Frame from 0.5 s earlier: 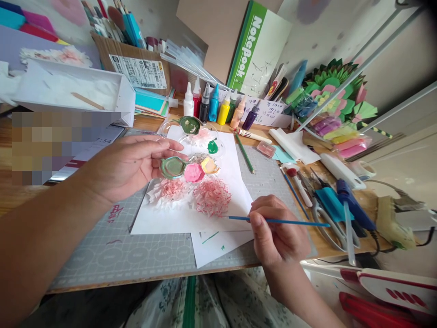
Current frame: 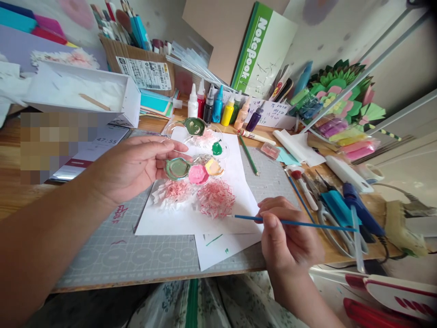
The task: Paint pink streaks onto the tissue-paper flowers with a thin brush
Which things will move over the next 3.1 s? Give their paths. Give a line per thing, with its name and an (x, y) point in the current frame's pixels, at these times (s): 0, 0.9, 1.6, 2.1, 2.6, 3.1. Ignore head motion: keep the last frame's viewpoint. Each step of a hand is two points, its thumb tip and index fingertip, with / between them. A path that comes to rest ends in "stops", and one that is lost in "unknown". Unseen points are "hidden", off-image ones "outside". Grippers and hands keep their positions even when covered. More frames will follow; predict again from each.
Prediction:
right hand: (264, 217)/(264, 227) (266, 215)/(264, 221) (260, 211)/(256, 213) (256, 212)/(253, 214) stops

